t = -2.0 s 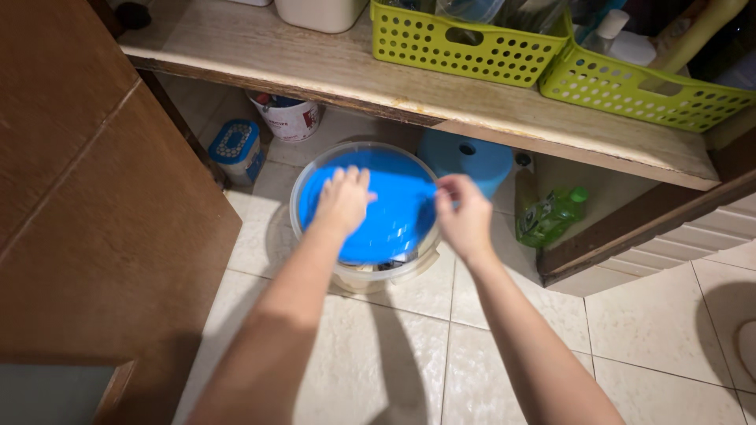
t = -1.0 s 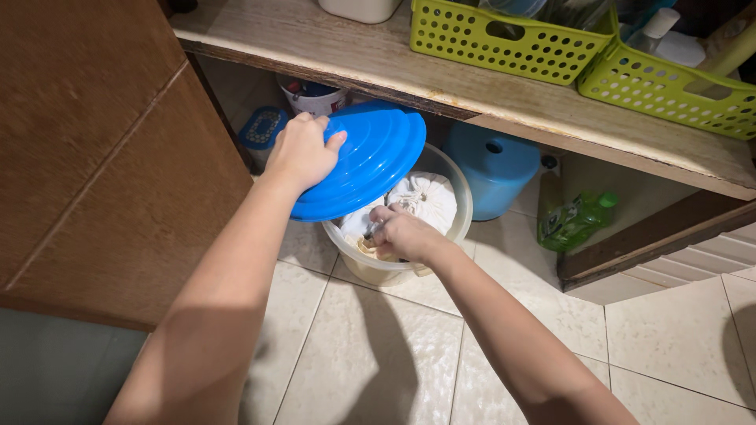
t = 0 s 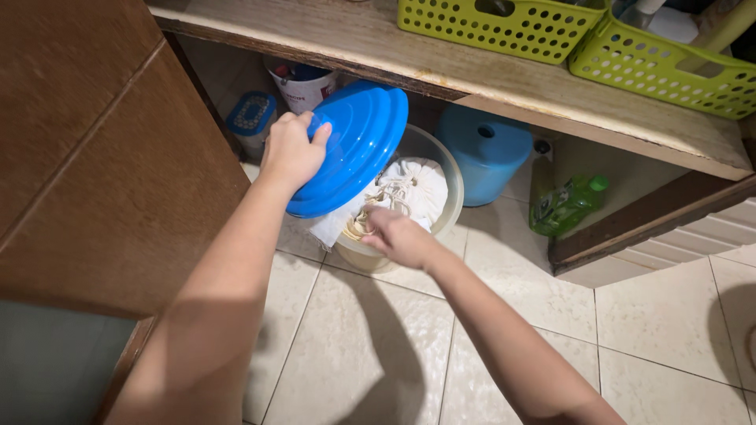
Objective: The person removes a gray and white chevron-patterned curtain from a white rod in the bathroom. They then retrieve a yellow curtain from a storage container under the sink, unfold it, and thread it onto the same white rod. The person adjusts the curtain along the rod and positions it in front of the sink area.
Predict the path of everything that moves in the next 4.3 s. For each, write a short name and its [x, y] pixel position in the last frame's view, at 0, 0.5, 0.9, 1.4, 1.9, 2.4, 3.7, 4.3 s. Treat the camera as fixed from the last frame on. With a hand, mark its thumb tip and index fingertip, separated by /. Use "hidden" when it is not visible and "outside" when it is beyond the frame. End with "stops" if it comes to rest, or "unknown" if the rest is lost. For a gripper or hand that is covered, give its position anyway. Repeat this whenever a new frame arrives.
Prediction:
round blue plastic lid: [345, 150] [347, 153] [339, 154] [340, 159] [332, 160] [339, 160] [382, 184] [389, 193]
translucent plastic bucket: [392, 205] [392, 205] [392, 205] [392, 205] [392, 205] [392, 205] [392, 205] [402, 191]
pale yellow curtain: [364, 224] [360, 224] [370, 218] [368, 222] [421, 203] [424, 221] [510, 213] [468, 232]
left hand: [327, 129]/[313, 118] [329, 131]/[315, 115] [322, 133]/[315, 123] [321, 134]/[308, 122] [315, 136]/[308, 129] [320, 136]/[310, 126] [392, 175]/[377, 156] [426, 254]/[426, 223]
right hand: [368, 243]/[371, 231] [372, 231]/[370, 222] [397, 220]/[408, 229] [376, 229]/[371, 211] [441, 154]/[415, 160] [374, 190]/[394, 158] [529, 155]/[514, 161] [493, 168]/[477, 181]

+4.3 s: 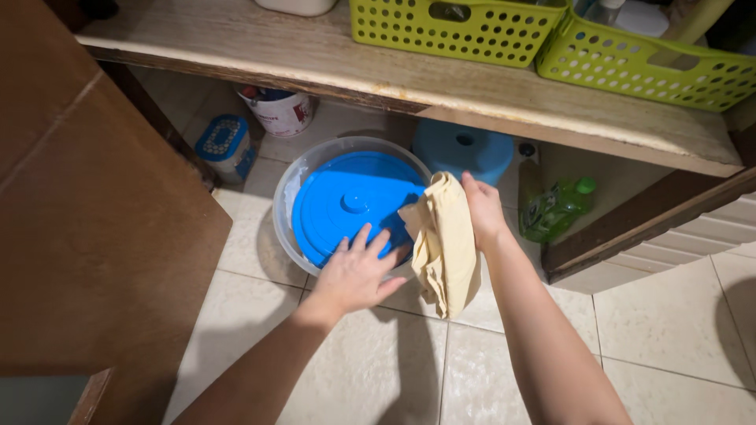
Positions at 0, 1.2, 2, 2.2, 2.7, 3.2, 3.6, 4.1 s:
round blue plastic lid: [357, 208] [325, 84] hidden hidden hidden hidden hidden hidden
translucent plastic bucket: [352, 218] [333, 126] hidden hidden hidden hidden hidden hidden
pale yellow curtain: [445, 242] [536, 30] hidden hidden hidden hidden hidden hidden
left hand: [400, 272]/[398, 237] [500, 7]/outside unknown
right hand: [466, 172]/[451, 186] [597, 74]/outside unknown

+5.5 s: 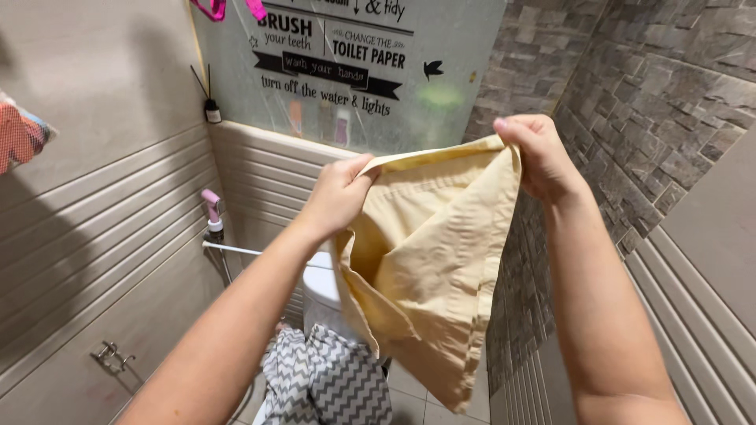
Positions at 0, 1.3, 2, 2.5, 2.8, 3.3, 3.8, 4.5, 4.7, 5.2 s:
pale yellow curtain: [431, 254] [225, 266] outside hidden hidden hidden hidden hidden hidden hidden
left hand: [370, 174]/[380, 170] [107, 118]/[107, 129] unknown
right hand: [502, 122]/[505, 141] [247, 173]/[251, 160] outside unknown

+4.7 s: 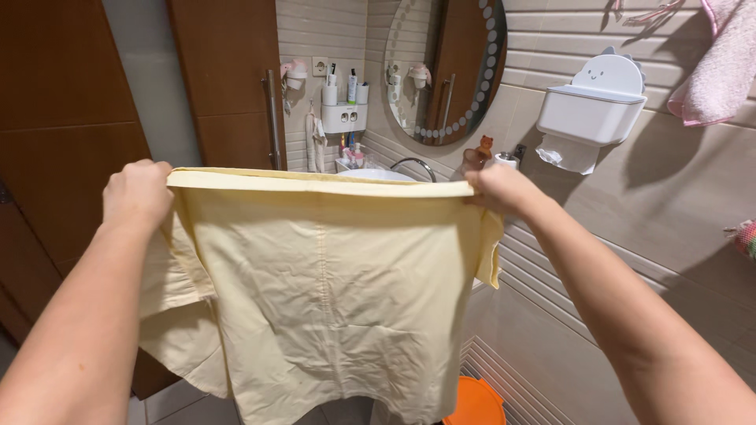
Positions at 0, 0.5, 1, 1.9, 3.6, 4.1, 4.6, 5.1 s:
pale yellow curtain: [331, 289] [325, 290] [334, 311] [345, 245] [385, 333] [335, 276] [397, 343] [468, 365]
left hand: [159, 186]/[170, 174] [160, 190]/[177, 174] [254, 158]/[256, 151] [261, 126]/[267, 140] [391, 213]/[388, 167] [265, 152]/[258, 136] [424, 267]/[457, 230] [552, 258]/[546, 255]
right hand: [470, 198]/[471, 187] [512, 201]/[506, 194] [438, 162]/[427, 168] [449, 181]/[435, 172] [396, 199]/[403, 187] [476, 264]/[478, 262] [434, 224]/[428, 204] [569, 233]/[565, 219]

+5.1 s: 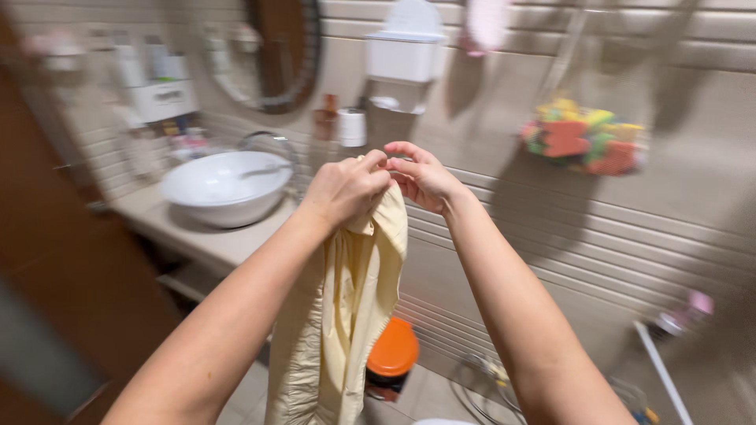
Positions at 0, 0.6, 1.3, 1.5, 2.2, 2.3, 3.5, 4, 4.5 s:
pale yellow curtain: [343, 307] [560, 283] [633, 304] [602, 273] [267, 243] [188, 259] [43, 345] [4, 339] outside
white tension rod: [664, 375] outside outside outside [343, 112] [260, 115] [134, 196] [178, 215] [211, 225]
left hand: [385, 187]/[380, 186] [654, 176]/[623, 174] [728, 190]/[704, 183] [666, 143]/[655, 137] [234, 90]/[241, 85] [149, 109]/[163, 96] outside outside outside
right hand: [396, 163]/[391, 152] outside/[745, 417] outside outside [403, 160]/[400, 146] [342, 158]/[338, 150] [192, 211]/[209, 213] [242, 230]/[256, 233] [268, 238]/[274, 237]

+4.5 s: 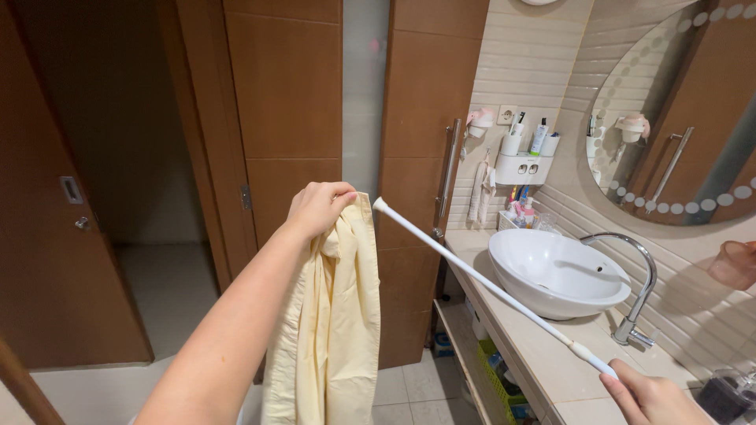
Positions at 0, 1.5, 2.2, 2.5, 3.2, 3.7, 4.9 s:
pale yellow curtain: [328, 319] [379, 339] [365, 261] [350, 273] [379, 350] [433, 339] [411, 313]
white tension rod: [581, 352] [441, 264] [420, 282] [429, 308] [499, 196] [489, 188] [549, 206]
left hand: [353, 195]/[353, 198] [394, 182]/[410, 183] [337, 73]/[335, 85] [342, 72]/[343, 81] [397, 226]/[386, 189] [455, 221]/[443, 228] [435, 194]/[424, 212]
right hand: [604, 378]/[611, 380] [422, 285]/[422, 277] [395, 305]/[401, 264] [386, 292]/[383, 272] [469, 223]/[470, 223] [491, 218]/[498, 227] [509, 252]/[502, 241]

